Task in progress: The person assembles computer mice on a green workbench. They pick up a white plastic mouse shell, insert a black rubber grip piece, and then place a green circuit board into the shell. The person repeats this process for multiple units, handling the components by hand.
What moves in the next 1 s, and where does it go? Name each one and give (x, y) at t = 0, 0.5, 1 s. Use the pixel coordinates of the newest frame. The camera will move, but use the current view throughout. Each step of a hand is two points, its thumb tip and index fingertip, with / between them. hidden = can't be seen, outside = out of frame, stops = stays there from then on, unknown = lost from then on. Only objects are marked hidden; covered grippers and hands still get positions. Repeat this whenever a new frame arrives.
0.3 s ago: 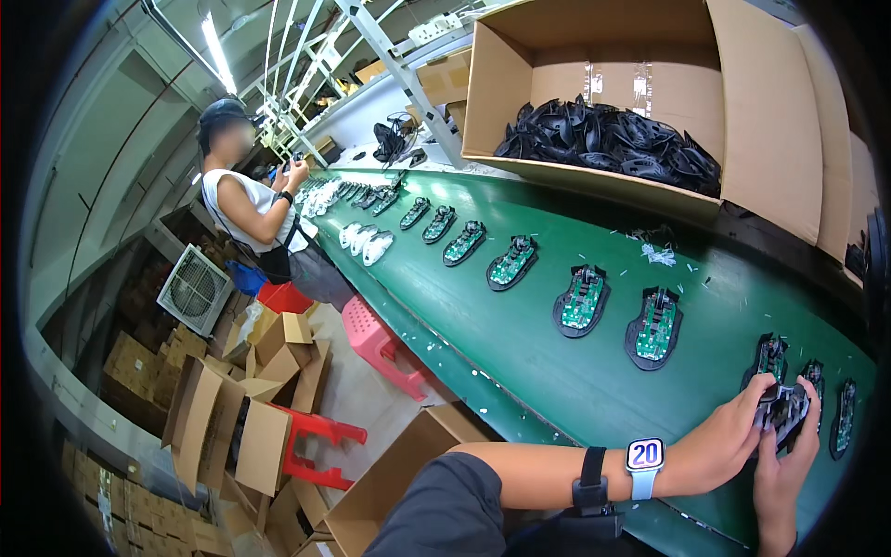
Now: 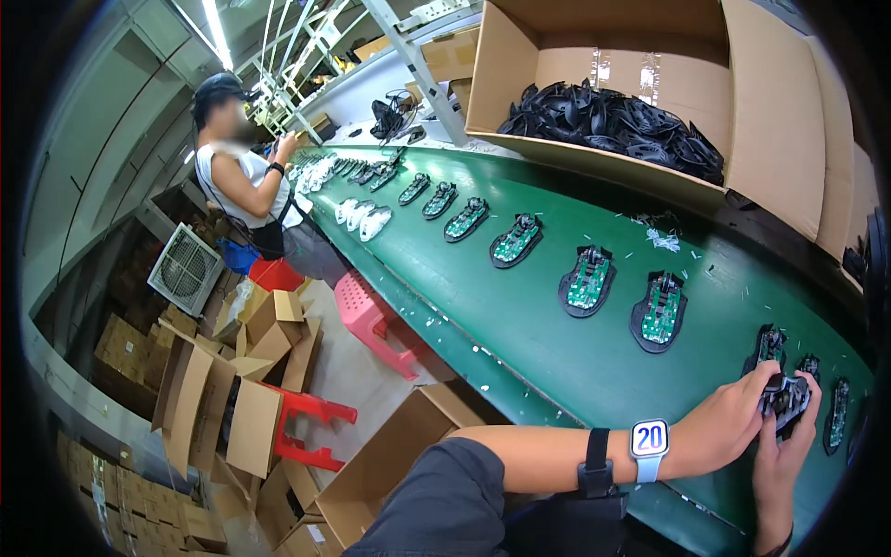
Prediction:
black mouse assembly: (785, 401) (710, 494) (721, 508)
left hand: (753, 413)/(773, 362) (678, 510)/(697, 457) (703, 516)/(729, 463)
right hand: (776, 413)/(800, 371) (690, 521)/(738, 465) (723, 527)/(758, 460)

